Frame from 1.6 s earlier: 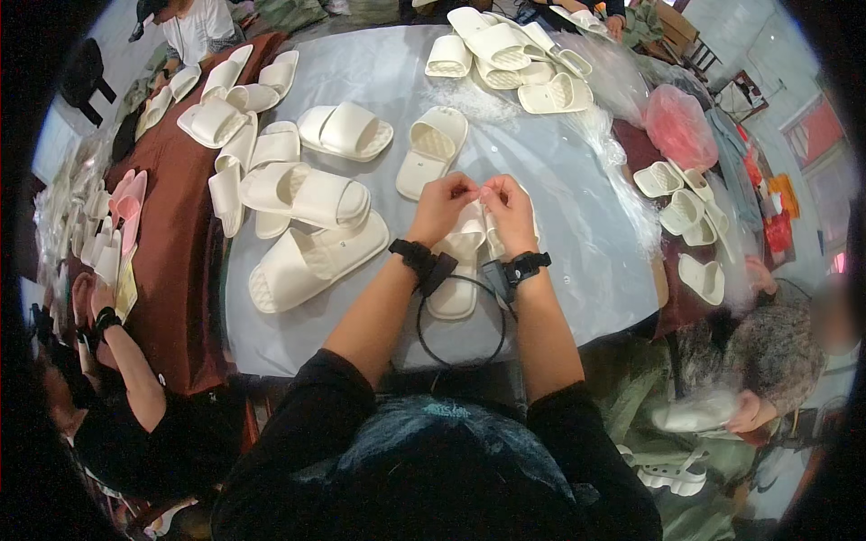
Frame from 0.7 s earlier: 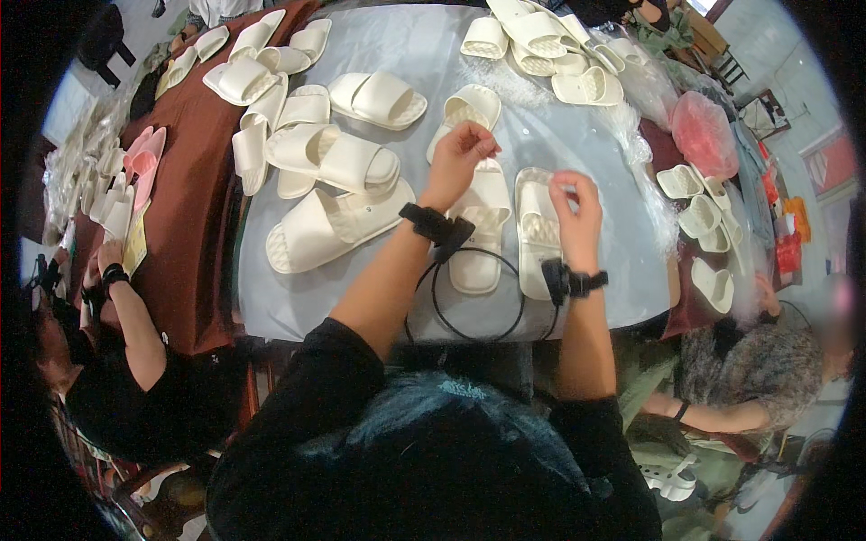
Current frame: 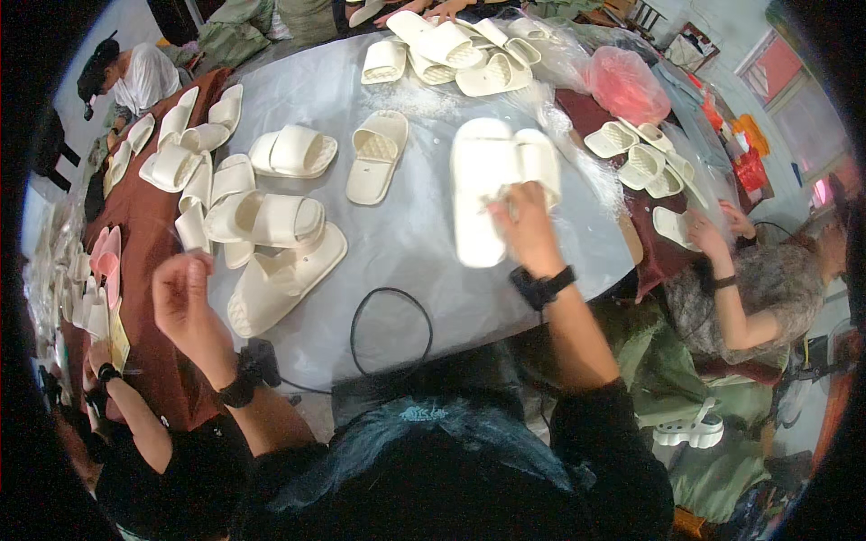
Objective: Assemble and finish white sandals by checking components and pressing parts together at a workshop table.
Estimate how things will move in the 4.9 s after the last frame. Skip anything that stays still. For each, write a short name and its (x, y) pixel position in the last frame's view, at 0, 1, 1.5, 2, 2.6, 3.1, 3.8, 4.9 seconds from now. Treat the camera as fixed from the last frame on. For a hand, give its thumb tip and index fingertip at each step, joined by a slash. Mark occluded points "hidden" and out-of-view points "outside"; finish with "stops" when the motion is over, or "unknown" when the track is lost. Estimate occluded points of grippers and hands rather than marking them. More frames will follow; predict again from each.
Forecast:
white slide sandal: (483, 192) (598, 176) (598, 176) (598, 176) hidden hidden hidden hidden
white slide sandal: (537, 169) (606, 154) (606, 154) (606, 154) hidden hidden hidden hidden
white slide sandal: (267, 219) (267, 219) (267, 219) (277, 193) (561, 172) (512, 241) (410, 246) (410, 246)
white slide sandal: (275, 233) (275, 233) (275, 233) (285, 196) (422, 163) (465, 209) (473, 227) (473, 227)
left hand: (196, 262)/(193, 261) (353, 314)/(352, 308) (228, 215)/(209, 187) (256, 182)/(243, 169) (378, 167)/(373, 139) (444, 230)/(447, 192) (314, 376)/(307, 327) (418, 332)/(418, 323)
right hand: (493, 210)/(506, 197) (387, 297)/(386, 299) (350, 206)/(353, 222) (306, 222)/(308, 221) (624, 201)/(629, 194) (581, 217)/(580, 207) (457, 245)/(465, 241) (491, 329)/(486, 319)

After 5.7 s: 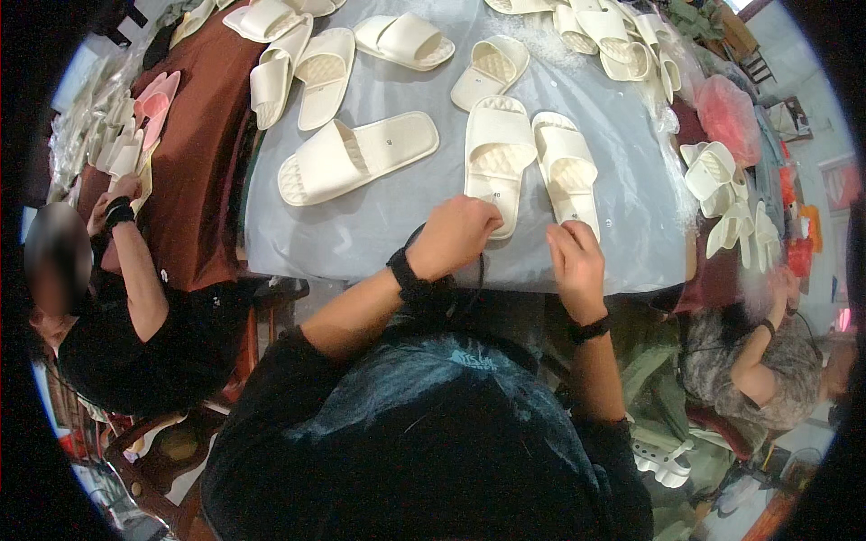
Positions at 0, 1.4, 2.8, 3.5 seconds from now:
left hand: (496, 223)/(492, 222) (514, 91)/(510, 87) (552, 95)/(549, 96) (555, 121)/(551, 118)
right hand: (553, 241)/(555, 230) (539, 181)/(539, 181) (575, 104)/(571, 102) (574, 112)/(571, 110)

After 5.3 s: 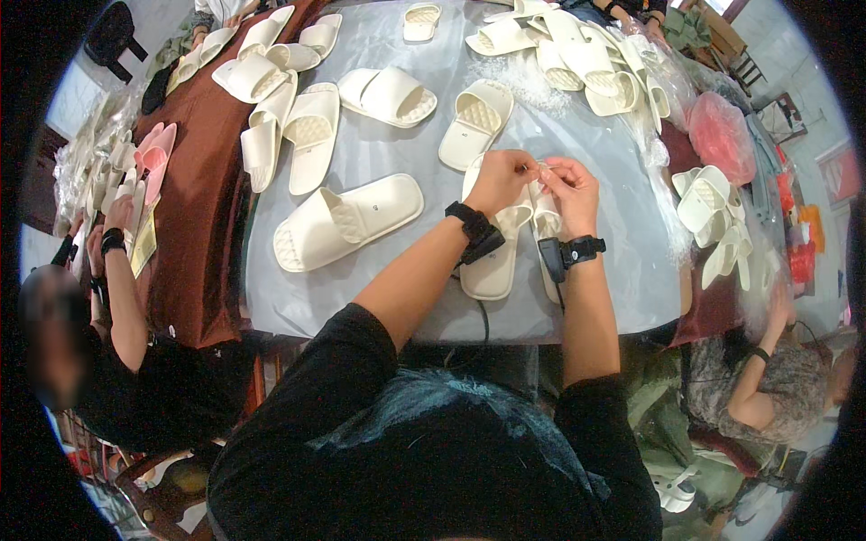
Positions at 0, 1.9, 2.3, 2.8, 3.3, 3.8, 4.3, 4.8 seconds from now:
white slide sandal: (492, 237) (492, 237) (492, 237) (492, 237) (492, 237) (492, 237) (532, 214) (722, 209)
white slide sandal: (548, 230) (548, 230) (548, 230) (548, 230) (548, 230) (548, 230) (590, 201) (753, 195)
left hand: (538, 175)/(534, 171) (538, 179)/(536, 175) (541, 175)/(540, 170) (549, 170)/(545, 164) (544, 173)/(541, 167) (530, 154)/(532, 147) (485, 176)/(502, 163) (313, 272)/(312, 251)
right hand: (545, 171)/(545, 166) (546, 178)/(549, 177) (549, 173)/(551, 173) (556, 165)/(556, 166) (570, 163)/(569, 165) (585, 203)/(579, 207) (546, 219)/(556, 210) (737, 196)/(740, 194)

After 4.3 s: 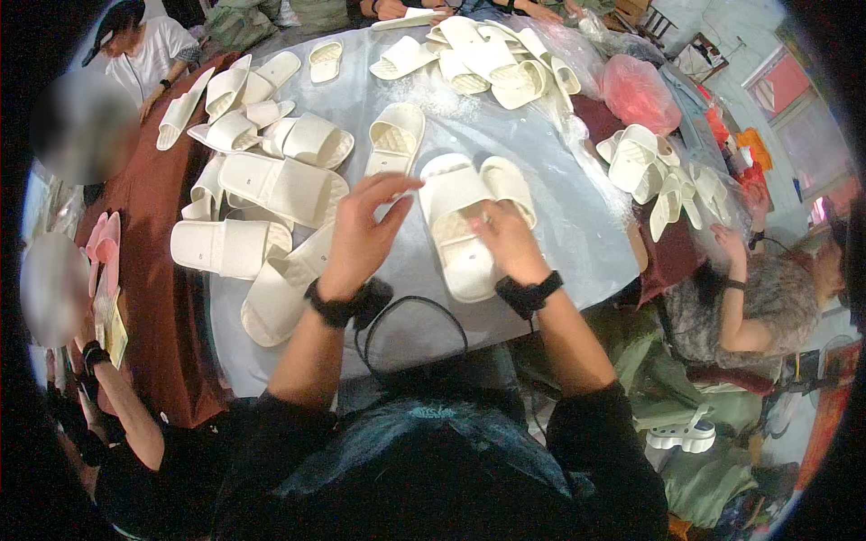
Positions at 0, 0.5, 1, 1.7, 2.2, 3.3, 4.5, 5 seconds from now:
white slide sandal: (457, 225) (651, 162) (594, 200) (594, 200) (594, 200) hidden hidden hidden
white slide sandal: (509, 196) (679, 140) (614, 165) (614, 165) (614, 165) hidden hidden hidden
white slide sandal: (287, 287) (287, 287) (289, 290) (342, 311) (304, 355) (263, 298) stops
white slide sandal: (281, 187) (281, 187) (281, 187) (274, 188) (321, 105) (463, 206) (505, 229) (478, 257)
white slide sandal: (230, 248) (230, 248) (230, 248) (230, 248) (329, 231) (429, 173) (440, 172) (417, 266)
left hand: (404, 201)/(416, 185) (274, 332)/(268, 313) (298, 301)/(252, 277) (323, 337)/(317, 301) (265, 365)/(259, 339) (360, 235)/(357, 193) (400, 189)/(388, 163) (391, 334)/(391, 297)
right hand: (476, 224)/(484, 212) (664, 145)/(666, 143) (512, 180)/(507, 164) (317, 183)/(311, 182) (424, 90)/(410, 82) (504, 149)/(506, 134) (519, 220)/(530, 180) (492, 244)/(490, 200)

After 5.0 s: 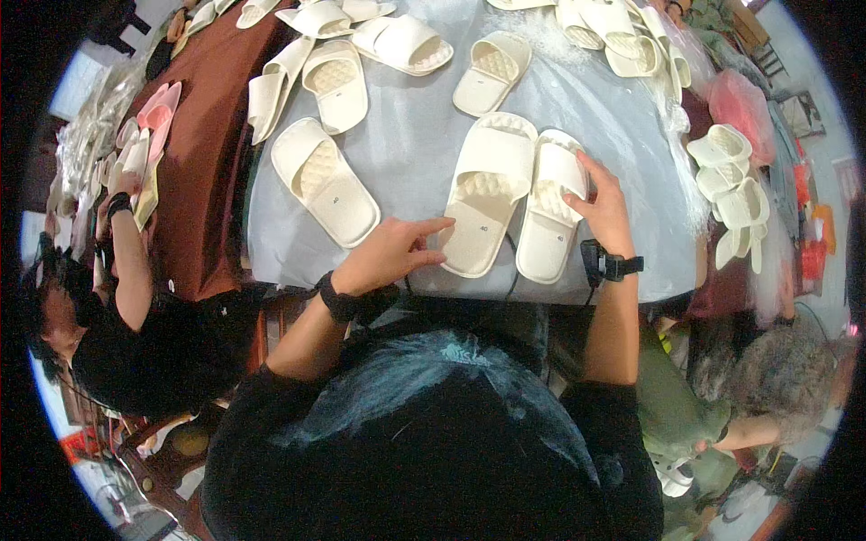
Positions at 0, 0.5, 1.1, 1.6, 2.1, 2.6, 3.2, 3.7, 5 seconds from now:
left hand: (438, 255)/(450, 218) (518, 126)/(502, 111) (500, 113)/(499, 110) (498, 110)/(496, 107) (554, 123)/(549, 116) (555, 142)/(551, 142) (545, 134)/(546, 132) (547, 133)/(547, 131) (551, 124)/(553, 125)
right hand: (567, 199)/(578, 154) (563, 199)/(575, 156) (573, 152)/(578, 129) (524, 130)/(517, 123) (558, 116)/(562, 114) (564, 135)/(563, 141) (587, 139)/(586, 142) (598, 134)/(599, 137) (597, 132)/(596, 136)

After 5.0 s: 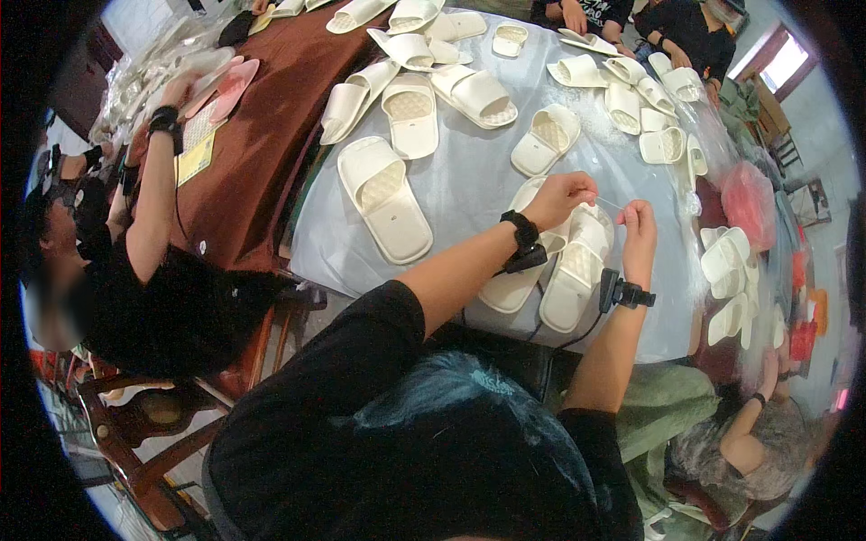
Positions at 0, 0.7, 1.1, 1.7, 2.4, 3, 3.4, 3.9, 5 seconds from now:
white slide sandal: (576, 268) (576, 268) (576, 268) (576, 268) (586, 236) (722, 254) (743, 255) (735, 249) (735, 249)
white slide sandal: (522, 252) (522, 252) (522, 252) (522, 252) (526, 238) (693, 248) (723, 261) (720, 254) (720, 254)
white slide sandal: hidden (404, 110) (404, 110) (404, 110) (404, 110) (404, 110) (421, 128) (567, 248) (581, 255)
white slide sandal: hidden (456, 118) (456, 118) (456, 118) (456, 118) (456, 118) (456, 118) (497, 196) (533, 237)
left hand: (592, 194)/(594, 196) (592, 200)/(591, 200) (588, 198)/(584, 196) (585, 195)/(582, 196) (566, 179)/(579, 161) (367, 114)/(365, 98) (415, 116)/(424, 98) (549, 275)/(568, 257) (498, 295)/(526, 264)
right hand: (629, 207)/(627, 210) (629, 205)/(628, 205) (591, 205)/(595, 193) (592, 205)/(596, 204) (547, 258)/(550, 235) (708, 266)/(715, 260) (761, 262)/(767, 256) (617, 283)/(629, 250) (590, 267)/(601, 242)

